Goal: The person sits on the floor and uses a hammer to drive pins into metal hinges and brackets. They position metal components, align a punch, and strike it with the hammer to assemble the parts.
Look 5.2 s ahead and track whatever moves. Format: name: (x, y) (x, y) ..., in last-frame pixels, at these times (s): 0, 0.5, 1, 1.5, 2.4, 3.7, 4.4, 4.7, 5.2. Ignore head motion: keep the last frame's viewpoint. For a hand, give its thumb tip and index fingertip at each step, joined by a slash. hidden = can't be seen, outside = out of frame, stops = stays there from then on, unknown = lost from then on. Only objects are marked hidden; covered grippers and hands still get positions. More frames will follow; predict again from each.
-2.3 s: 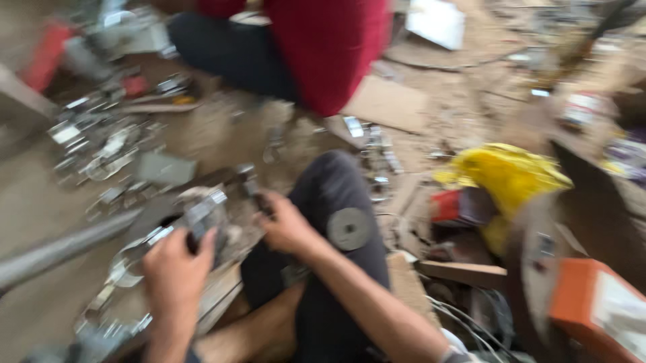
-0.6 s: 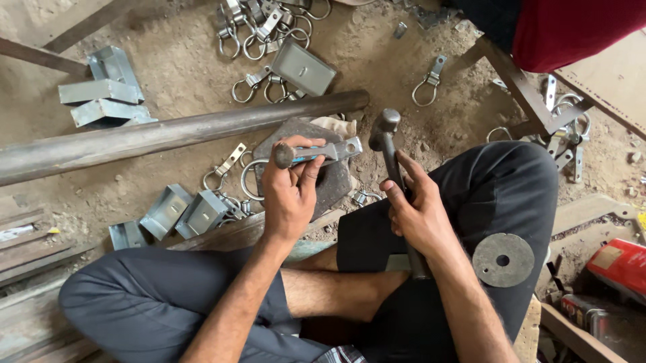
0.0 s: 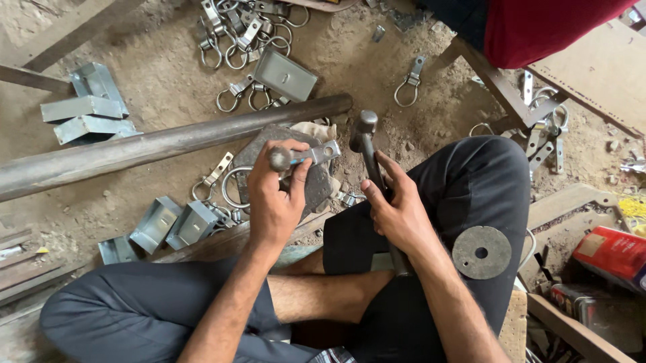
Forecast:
steel hammer with dark handle: (376, 176) (374, 177) (343, 208) (341, 224) (416, 236) (366, 214) (381, 221) (435, 247) (450, 231)
steel punch with blue stripe: (294, 157) (291, 153) (308, 160) (312, 166) (262, 159) (290, 155) (287, 147) (270, 164) (271, 173)
left hand: (309, 158)/(302, 150) (307, 158)/(303, 148) (315, 169)/(308, 153) (314, 177)/(311, 159) (276, 160)/(278, 153) (299, 162)/(293, 146) (293, 155)/(293, 145) (282, 169)/(285, 159) (290, 172)/(287, 161)
right hand: (362, 184)/(376, 152) (363, 202)/(379, 151) (348, 249)/(360, 187) (347, 268)/(350, 213) (419, 256)/(397, 238) (364, 249)/(358, 238) (379, 246)/(374, 238) (429, 275)/(417, 257) (448, 259)/(429, 244)

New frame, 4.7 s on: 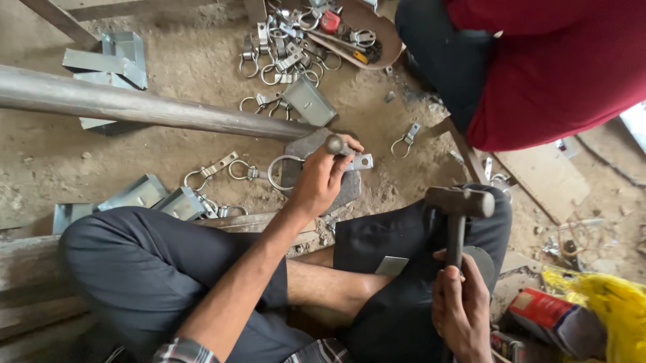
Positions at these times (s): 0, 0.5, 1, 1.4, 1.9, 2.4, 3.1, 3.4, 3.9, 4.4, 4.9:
steel hammer with dark handle: (455, 245) (464, 238) (458, 238) (437, 219) (581, 200) (459, 233) (458, 239) (458, 236) (460, 237) (438, 222) (471, 147)
steel punch with blue stripe: (340, 149) (334, 159) (340, 155) (365, 160) (369, 161) (353, 159) (324, 141) (336, 142) (347, 137) (362, 136) (366, 140)
left hand: (350, 155)/(354, 149) (349, 162)/(350, 153) (353, 160)/(355, 153) (364, 168)/(367, 151) (369, 167)/(366, 158) (361, 164)/(361, 157) (335, 146)/(336, 140) (350, 146)/(352, 139) (358, 142)/(358, 135) (364, 146)/(362, 129) (366, 147)/(363, 138)
right hand: (450, 265)/(435, 255) (463, 257)/(442, 248) (458, 256)/(440, 248) (429, 247)/(427, 233) (504, 253)/(494, 246) (454, 260)/(440, 264) (458, 257)/(437, 264) (459, 257)/(440, 262) (459, 255)/(438, 263) (434, 241)/(423, 252) (455, 195)/(458, 197)

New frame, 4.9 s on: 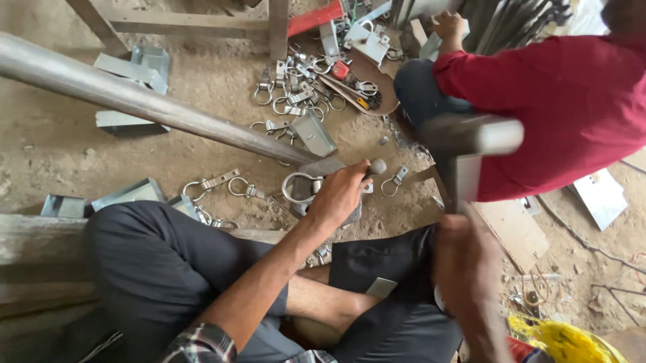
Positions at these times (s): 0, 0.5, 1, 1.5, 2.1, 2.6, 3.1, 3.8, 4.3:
steel hammer with dark handle: (464, 182) (425, 217) (436, 263) (440, 269) (445, 266) (445, 266) (438, 244) (604, 277) (441, 270)
steel punch with blue stripe: (370, 171) (371, 167) (329, 165) (317, 161) (345, 165) (352, 170) (369, 174) (373, 177) (353, 171)
left hand: (369, 177)/(368, 169) (371, 177)/(370, 162) (340, 168)/(341, 167) (328, 165)/(330, 163) (358, 170)/(358, 168) (364, 175)/(362, 171) (372, 183)/(368, 169) (370, 187)/(369, 175) (358, 177)/(359, 170)
right hand: (450, 219)/(451, 223) (426, 243)/(414, 253) (438, 287)/(421, 294) (441, 290)/(422, 296) (448, 286)/(428, 293) (448, 284)/(427, 293) (437, 265)/(425, 276) (454, 235)/(456, 243) (436, 298)/(422, 309)

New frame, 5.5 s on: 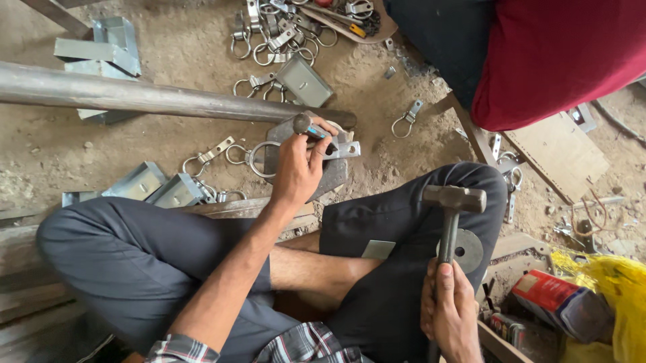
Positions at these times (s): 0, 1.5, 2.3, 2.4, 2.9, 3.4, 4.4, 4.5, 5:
steel hammer with dark handle: (448, 240) (442, 231) outside (407, 175) (459, 243) (453, 234) (573, 184) (376, 163) (441, 238)
steel punch with blue stripe: (316, 133) (341, 135) (355, 140) (356, 140) (310, 118) (316, 115) (350, 128) (343, 133) (355, 123)
left hand: (330, 136)/(329, 133) (348, 141)/(346, 129) (352, 151)/(350, 139) (353, 151)/(351, 138) (322, 123)/(322, 119) (329, 120)/(328, 116) (350, 140)/(345, 128) (351, 140)/(343, 117) (356, 131)/(352, 117)
right hand: (446, 262)/(426, 273) (437, 253)/(422, 267) (457, 191)/(449, 200) (406, 190)/(409, 202) (452, 271)/(433, 276) (453, 259)/(432, 269) (452, 210)/(444, 215) (386, 196)/(394, 200) (438, 265)/(426, 276)

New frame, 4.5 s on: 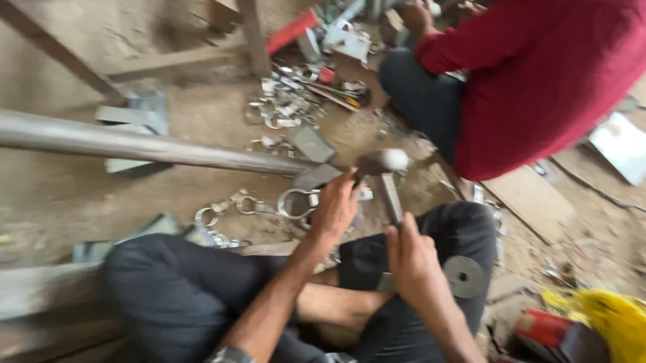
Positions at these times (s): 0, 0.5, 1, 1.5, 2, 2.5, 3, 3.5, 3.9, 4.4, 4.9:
steel hammer with dark handle: (392, 199) (447, 266) (456, 269) (456, 274) (447, 271) (450, 281) (451, 277) (447, 274) (424, 251) (571, 286) (449, 286)
steel punch with blue stripe: (357, 178) (366, 171) (333, 165) (299, 166) (301, 175) (305, 175) (328, 191) (339, 197) (355, 199) (359, 199) (339, 179)
left hand: (364, 184)/(357, 166) (367, 177)/(363, 166) (339, 162)/(340, 157) (305, 186)/(300, 157) (308, 174)/(309, 167) (314, 173)/(315, 171) (341, 193)/(341, 189) (351, 198)/(348, 193) (359, 204)/(357, 194) (365, 203)/(358, 194) (348, 183)/(345, 179)
right hand: (402, 224)/(407, 229) (447, 289)/(437, 301) (455, 288)/(444, 306) (453, 301)/(442, 316) (448, 298)/(436, 310) (441, 306)/(432, 316) (443, 301)/(433, 313) (452, 297)/(438, 303) (417, 282)/(421, 282) (460, 280)/(453, 282) (449, 316)/(436, 322)

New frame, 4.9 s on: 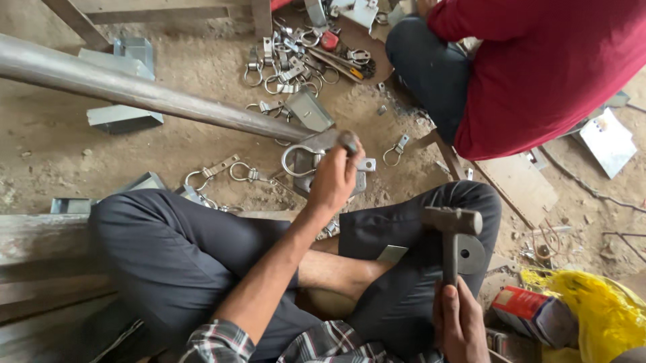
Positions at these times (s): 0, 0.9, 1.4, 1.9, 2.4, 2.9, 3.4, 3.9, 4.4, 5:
steel hammer with dark handle: (450, 257) (450, 253) (433, 224) (420, 171) (427, 187) (461, 245) (456, 239) (436, 210) (494, 128) (449, 218)
steel punch with blue stripe: (350, 146) (342, 142) (362, 150) (367, 152) (376, 155) (331, 134) (342, 137) (366, 146) stops
left hand: (360, 151)/(356, 148) (354, 143)/(353, 144) (369, 155)/(361, 142) (372, 155)/(363, 151) (376, 162)/(370, 149) (345, 139)/(345, 139) (356, 140)/(353, 140) (373, 151)/(365, 139) (371, 152)/(365, 146) (369, 150)/(363, 144)
right hand: (449, 284)/(434, 290) (452, 276)/(431, 283) (431, 250)/(421, 260) (422, 211)/(423, 220) (414, 223)/(413, 232) (463, 267)/(439, 273) (459, 261)/(436, 268) (432, 233)/(423, 245) (460, 182)/(458, 194) (452, 248)/(431, 259)

